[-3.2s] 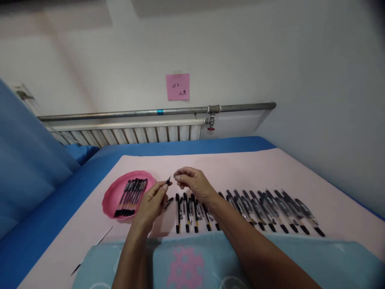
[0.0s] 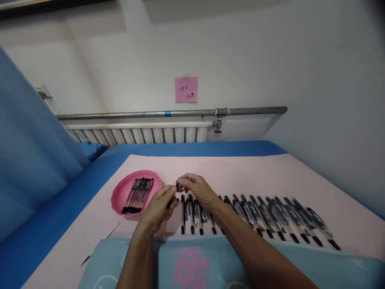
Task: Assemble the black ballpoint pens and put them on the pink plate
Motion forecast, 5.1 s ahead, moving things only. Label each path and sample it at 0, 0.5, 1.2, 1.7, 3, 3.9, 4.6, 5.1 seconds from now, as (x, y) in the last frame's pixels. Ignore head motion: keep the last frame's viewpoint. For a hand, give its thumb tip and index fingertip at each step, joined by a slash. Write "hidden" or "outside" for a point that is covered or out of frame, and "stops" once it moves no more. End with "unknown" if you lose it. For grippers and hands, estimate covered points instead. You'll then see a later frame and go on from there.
black ballpoint pen: (175, 189) (175, 190) (175, 190) (166, 186) (171, 191) (155, 182) (138, 184) hidden
clear pen cap with black clip: (174, 202) (174, 202) (174, 202) (174, 202) (186, 180) (160, 174) hidden hidden
small silver pen tip: (178, 183) (178, 184) (178, 183) (171, 178) (179, 185) hidden hidden hidden
left hand: (176, 187)/(179, 192) (176, 187)/(179, 193) (176, 187)/(181, 191) (169, 186)/(171, 187) (175, 192)/(177, 189) (157, 182)/(158, 181) (143, 181)/(142, 181) (183, 213)/(179, 211)
right hand: (179, 180)/(177, 181) (178, 181)/(176, 184) (180, 181)/(177, 182) (178, 183)/(174, 185) (190, 178)/(188, 178) (182, 179)/(180, 177) (184, 182)/(182, 182) (188, 181)/(185, 180)

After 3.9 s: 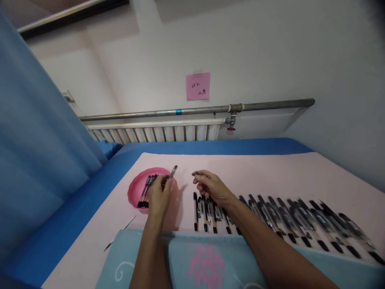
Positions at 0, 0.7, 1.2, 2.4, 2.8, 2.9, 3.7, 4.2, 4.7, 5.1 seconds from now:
black ballpoint pen: (168, 179) (152, 180) hidden hidden hidden hidden hidden hidden hidden hidden
clear pen barrel with black grip: (196, 212) (196, 212) (196, 212) (186, 187) (184, 189) (183, 189) (177, 182) (192, 185) stops
thin black ink refill: (197, 210) (197, 210) (197, 210) (197, 210) (197, 210) (197, 210) (187, 186) (216, 162) stops
left hand: (171, 179)/(171, 178) (157, 178)/(156, 178) (196, 211)/(192, 208) (184, 193)/(183, 195) unknown
right hand: (196, 176)/(193, 175) (197, 180)/(195, 179) (201, 179)/(198, 178) (191, 198)/(190, 192) (193, 188)/(191, 183) (196, 184)/(194, 180) (191, 194)/(190, 197) (212, 162)/(212, 166) stops

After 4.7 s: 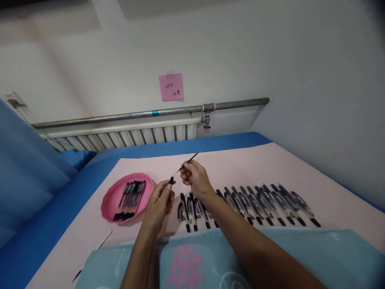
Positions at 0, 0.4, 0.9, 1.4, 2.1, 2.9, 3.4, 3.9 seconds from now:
clear pen barrel with black grip: (169, 188) (170, 188) (170, 191) (155, 193) (155, 193) (155, 194) (163, 188) (168, 190)
thin black ink refill: (186, 164) (187, 164) (177, 171) hidden hidden hidden hidden hidden
left hand: (171, 185)/(174, 184) (171, 185)/(175, 184) (171, 186)/(173, 186) (155, 181)/(158, 176) (156, 181)/(160, 178) (156, 181)/(160, 178) (166, 186)/(169, 187) (169, 189)/(171, 193)
right hand: (185, 164)/(185, 166) (185, 164)/(186, 166) (176, 176)/(175, 178) (185, 203)/(180, 206) (181, 209)/(179, 208) (181, 207)/(179, 209) (175, 180)/(172, 181) (178, 180)/(172, 180)

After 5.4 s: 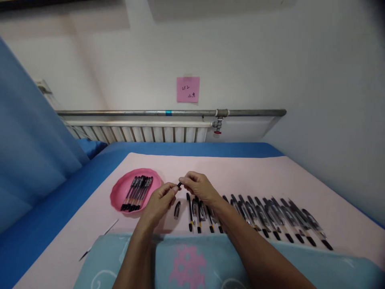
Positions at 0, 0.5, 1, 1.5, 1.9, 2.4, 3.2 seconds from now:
clear pen barrel with black grip: (176, 188) (176, 188) (175, 187) (177, 187) (177, 187) (177, 188) (164, 184)
small silver pen tip: (181, 182) (180, 184) (180, 182) (181, 183) (181, 184) (181, 185) (168, 174)
left hand: (178, 187)/(180, 190) (177, 187)/(178, 194) (178, 187)/(180, 188) (177, 186)/(179, 194) (179, 188)/(181, 190) (180, 189)/(183, 191) (165, 181)/(169, 184)
right hand: (182, 179)/(184, 183) (180, 179)/(180, 183) (181, 179)/(179, 180) (180, 179)/(183, 183) (180, 180)/(185, 185) (180, 179)/(187, 186) (195, 212)/(192, 216)

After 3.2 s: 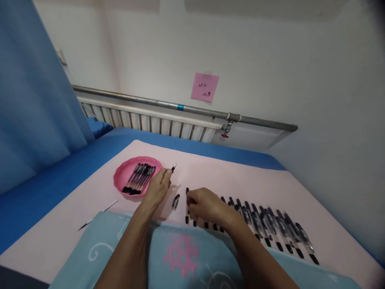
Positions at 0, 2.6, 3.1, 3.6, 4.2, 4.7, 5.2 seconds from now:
clear pen barrel with black grip: (169, 174) hidden hidden hidden (164, 173) (163, 185) (159, 184)

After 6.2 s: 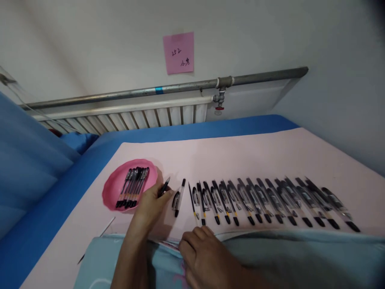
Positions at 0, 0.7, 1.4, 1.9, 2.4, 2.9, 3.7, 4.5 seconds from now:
clear pen barrel with black grip: (162, 189) (167, 192) (194, 202) (194, 198) (139, 174) (133, 177) hidden hidden
clear pen cap with black clip: (176, 201) (174, 194) (211, 184) (202, 191) (145, 165) hidden hidden hidden
clear pen barrel with black grip: (180, 198) (180, 198) (180, 198) (180, 198) (180, 198) (180, 198) (187, 190) (187, 191)
small silver pen tip: (168, 179) (172, 183) (201, 195) hidden hidden hidden hidden hidden
left hand: (173, 189)/(170, 191) (176, 198)/(173, 200) (194, 198)/(195, 211) (195, 196)/(196, 208) (145, 175)/(147, 168) (134, 176)/(134, 174) (184, 193)/(179, 193) (189, 197)/(185, 198)
right hand: (183, 264)/(183, 254) (186, 253)/(182, 244) (222, 179)/(221, 175) (212, 187)/(208, 183) (205, 196)/(200, 184) (201, 206)/(192, 205) (209, 195)/(202, 194) (209, 197)/(200, 197)

